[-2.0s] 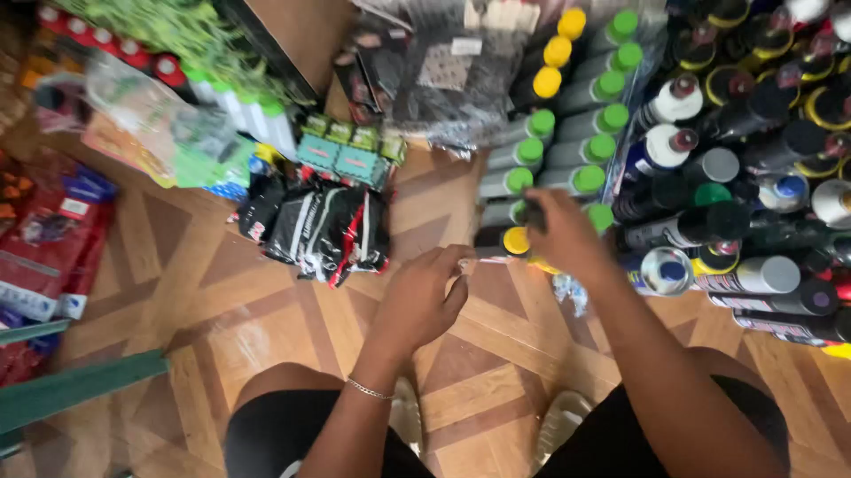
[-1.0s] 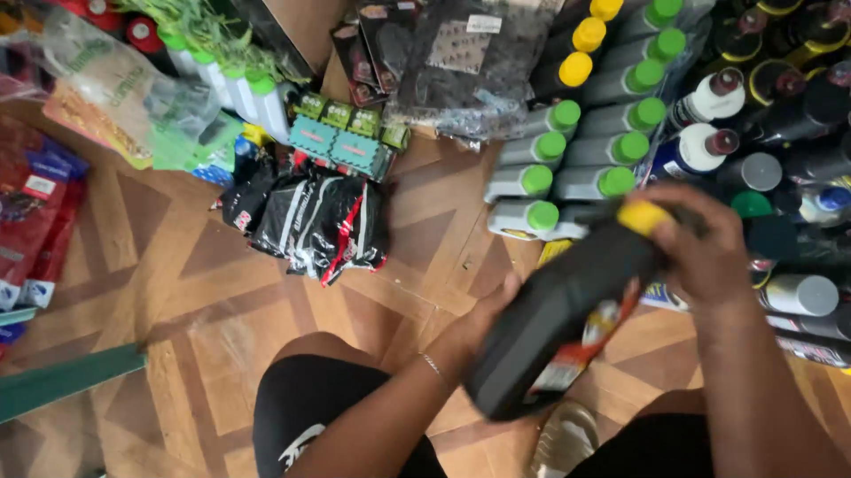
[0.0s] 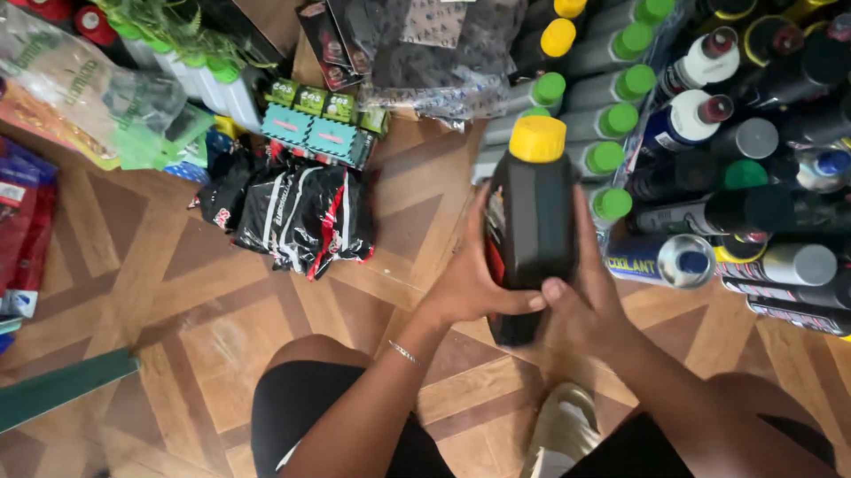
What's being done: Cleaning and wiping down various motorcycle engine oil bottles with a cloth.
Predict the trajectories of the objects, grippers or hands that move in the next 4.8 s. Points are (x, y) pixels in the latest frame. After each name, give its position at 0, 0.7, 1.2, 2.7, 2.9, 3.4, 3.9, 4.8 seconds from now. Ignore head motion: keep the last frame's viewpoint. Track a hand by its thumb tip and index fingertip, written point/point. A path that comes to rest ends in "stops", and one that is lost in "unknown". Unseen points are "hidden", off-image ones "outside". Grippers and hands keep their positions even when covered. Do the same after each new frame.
black oil bottle with yellow cap: (529, 232) (532, 258) (509, 250) (516, 227) (508, 205) (510, 231) (538, 261) (473, 383)
dark cloth: (574, 246) (577, 165) (539, 210) (582, 243) (571, 250) (562, 268) (526, 299) (472, 343)
flat patterned plastic packet with white label: (436, 46) (436, 46) (436, 46) (436, 46) (436, 46) (436, 46) (436, 46) (420, 30)
left hand: (543, 300)/(490, 184) (512, 295)/(539, 233) (477, 246)/(519, 233) (468, 219)/(507, 212) (470, 211)/(485, 182) (466, 188)/(504, 191) (527, 262)/(521, 222) (418, 78)/(402, 77)
right hand: (558, 281)/(581, 198) (569, 296)/(586, 189) (512, 340)/(507, 247) (559, 240)/(550, 200) (539, 262)/(538, 207) (515, 309)/(558, 214) (562, 246)/(574, 210) (484, 371)/(464, 341)

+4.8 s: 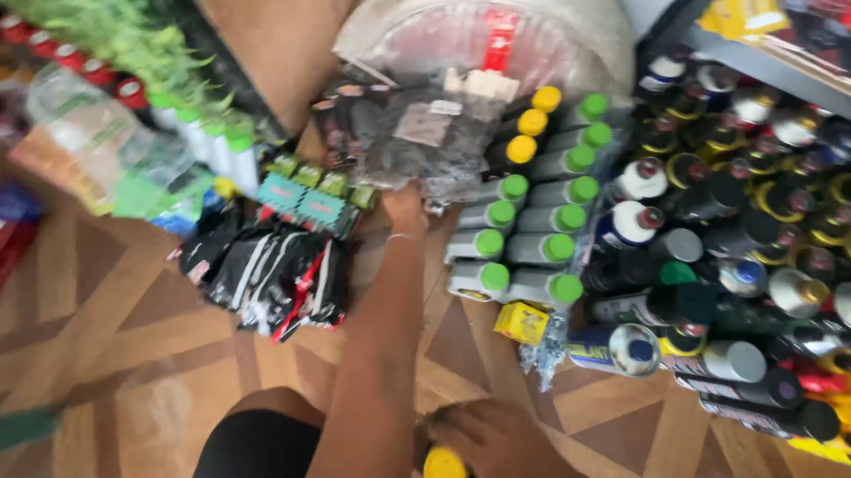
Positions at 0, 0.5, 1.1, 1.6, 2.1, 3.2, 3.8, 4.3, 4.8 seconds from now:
black oil bottle with yellow cap: (443, 465) (449, 473) (445, 467) (442, 463) hidden outside (556, 381) (469, 288) (544, 397)
dark cloth: (445, 422) (449, 421) (451, 420) (450, 410) (468, 406) (484, 422) (617, 324) (497, 327) (606, 319)
flat patterned plastic packet with white label: (423, 139) (352, 84) (332, 145) (344, 210) stops
clear plastic bag with grey part: hidden (438, 149) (438, 149) (438, 149) (439, 132) (340, 121) (345, 135) stops
left hand: (415, 175)/(402, 172) (349, 90)/(325, 58) (313, 197)/(291, 192) (388, 188)/(381, 170) (427, 166)/(428, 164) (319, 170)/(306, 158) (515, 385)/(543, 331) (444, 276)/(453, 267) (530, 392)/(538, 352)
right hand: (454, 454)/(438, 419) (458, 464)/(440, 441) (456, 461)/(435, 446) (453, 460)/(435, 434) (461, 455)/(438, 436) outside/(449, 456) (583, 331)/(589, 296) (479, 427)/(481, 346) (571, 357)/(583, 281)

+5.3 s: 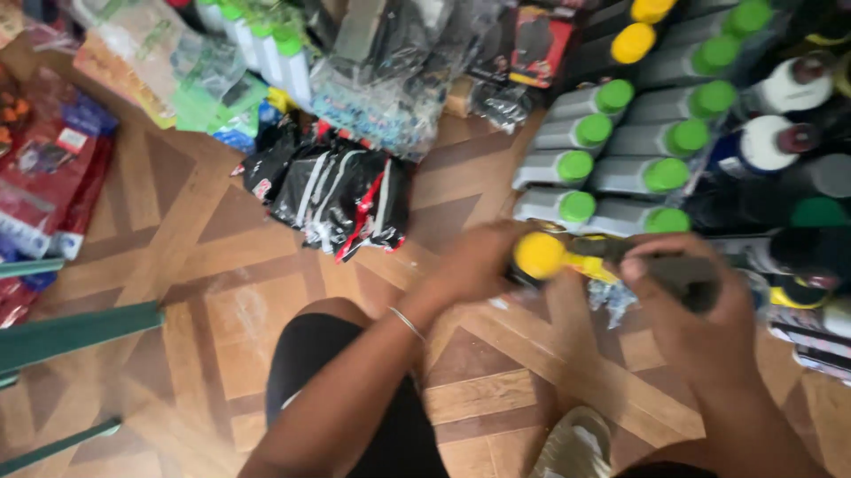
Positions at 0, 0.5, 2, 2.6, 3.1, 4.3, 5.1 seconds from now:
black oil bottle with yellow cap: (532, 260) (473, 116) (472, 96) stops
black oil bottle with yellow cap: (605, 58) (605, 58) (651, 56) outside (682, 304) (625, 283) (638, 298)
dark cloth: (665, 271) (651, 323) (619, 349) (764, 240) (661, 278) (657, 250) (722, 159)
left hand: (535, 288)/(551, 227) (463, 119)/(477, 83) (629, 48)/(653, 24) (713, 50)/outside (601, 230)/(598, 150) (568, 260)/(597, 271) (562, 252)/(600, 273)
right hand: (618, 274)/(627, 261) (615, 322)/(630, 291) (629, 372)/(608, 340) (726, 252)/(739, 206) (619, 305)/(626, 223) (676, 220)/(684, 183) (654, 209)/(695, 147)

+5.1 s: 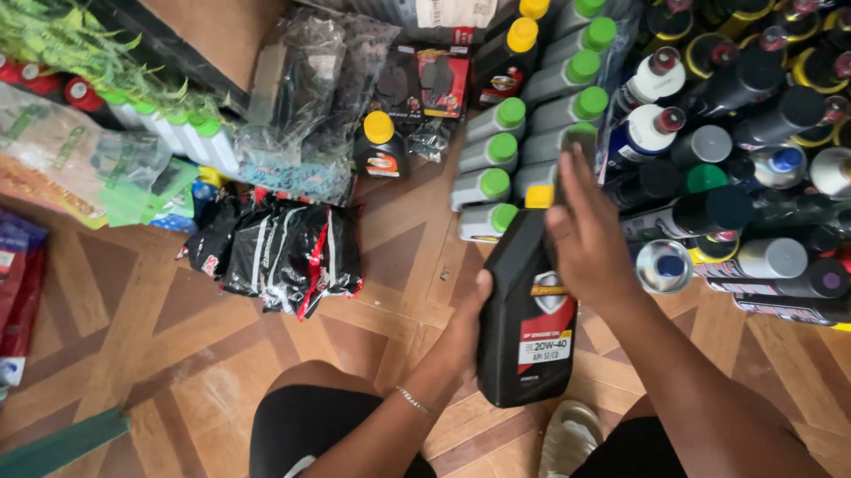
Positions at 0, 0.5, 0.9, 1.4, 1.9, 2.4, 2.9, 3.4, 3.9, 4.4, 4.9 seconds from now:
black oil bottle with yellow cap: (529, 303) (471, 237) (535, 328) (465, 246) (517, 259) (490, 243) (445, 253) (372, 178) stops
black oil bottle with yellow cap: (504, 64) (504, 64) (504, 64) (504, 64) (504, 64) (504, 64) (504, 64) (504, 64) (504, 64) (523, 27) (485, 64)
dark cloth: (574, 166) (466, 286) (541, 211) (517, 264) (567, 253) (543, 305) (513, 277) (513, 300) (521, 313) (523, 364) (568, 300)
left hand: (484, 272)/(528, 281) (413, 245)/(457, 239) (492, 290)/(519, 312) (445, 260)/(448, 229) (492, 256)/(483, 230) (448, 229)/(444, 215) (468, 260)/(434, 221) (401, 178)/(347, 156) (412, 187)/(354, 168) (535, 50)/outside (498, 73)/(496, 33)
right hand: (538, 218)/(551, 161) (461, 351)/(441, 294) (552, 227)/(558, 182) (515, 273)/(511, 237) (580, 214)/(525, 215) (510, 297)/(498, 264) (508, 298)/(519, 280) (537, 325)/(525, 293) (553, 336)/(532, 301) (545, 372)/(541, 356) (539, 369)/(528, 352)

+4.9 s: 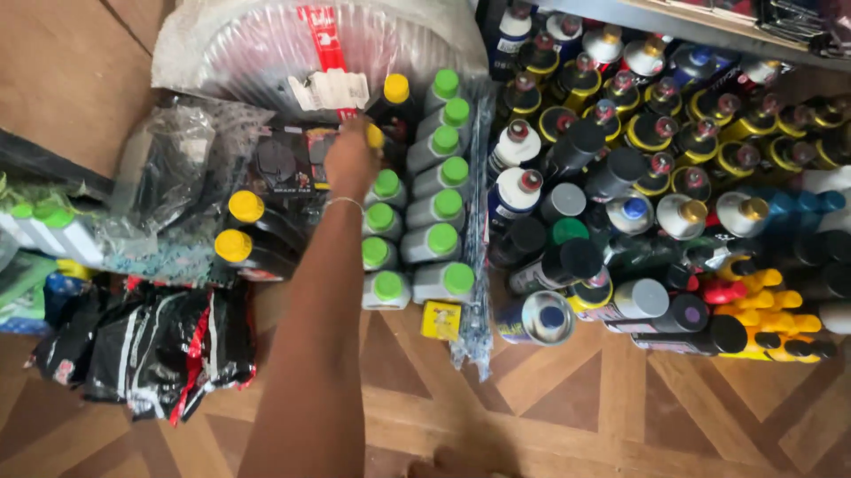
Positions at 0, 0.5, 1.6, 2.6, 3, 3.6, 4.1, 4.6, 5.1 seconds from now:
black oil bottle with yellow cap: (366, 146) (320, 179) (349, 374) (392, 450) (354, 442) (257, 345) (244, 312) stops
dark cloth: (427, 400) (462, 323) (337, 449) (440, 329) (382, 400) (389, 409) (383, 419) (391, 444) (378, 447)
left hand: (376, 154)/(368, 120) (304, 176)/(266, 125) (315, 367)/(369, 351) (376, 430)/(405, 393) (403, 458)/(384, 375) (280, 348)/(259, 312) (287, 311)/(222, 290) (274, 293)/(226, 284) (277, 296)/(231, 281)
right hand: (425, 469)/(414, 450) (449, 334)/(447, 290) outside/(332, 426) (426, 339)/(430, 325) (373, 397)/(386, 383) (368, 422)/(389, 397) (366, 440)/(381, 407) (377, 464)/(391, 438) (370, 465)/(372, 435)

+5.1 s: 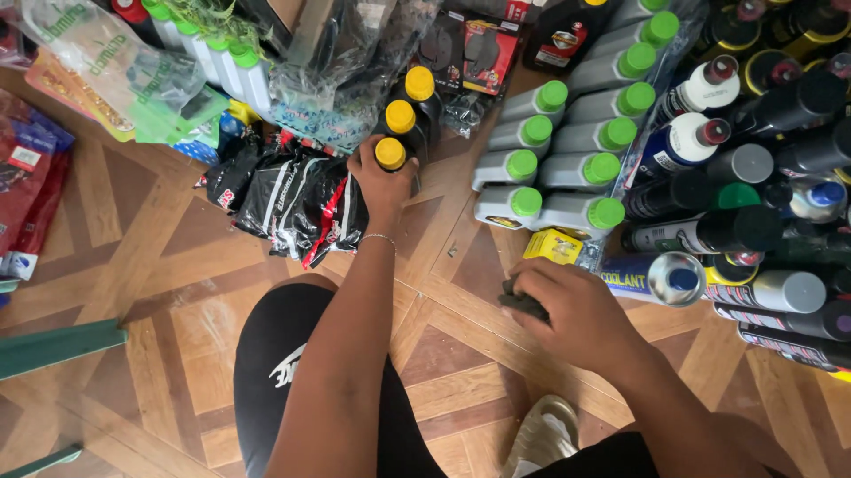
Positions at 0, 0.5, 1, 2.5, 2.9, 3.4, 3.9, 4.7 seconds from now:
black oil bottle with yellow cap: (565, 33) (565, 33) (573, 7) (555, 305) (617, 316) (597, 293) (584, 245) (498, 199)
dark cloth: (524, 303) (555, 235) hidden (572, 312) (629, 303) (690, 293) (619, 270) (519, 264)
left hand: (413, 163)/(378, 136) (421, 164)/(375, 127) (426, 169)/(384, 140) (416, 163)/(339, 151) (534, 308)/(539, 220) (560, 345)/(567, 266) (546, 315)/(549, 281) (478, 223)/(502, 215)
right hand: (511, 316)/(521, 291) (562, 251)/(535, 212) (624, 5)/outside (542, 281)/(551, 255) (581, 306)/(606, 281) (768, 211)/(760, 212) (528, 297)/(526, 283) (503, 297)/(499, 235)

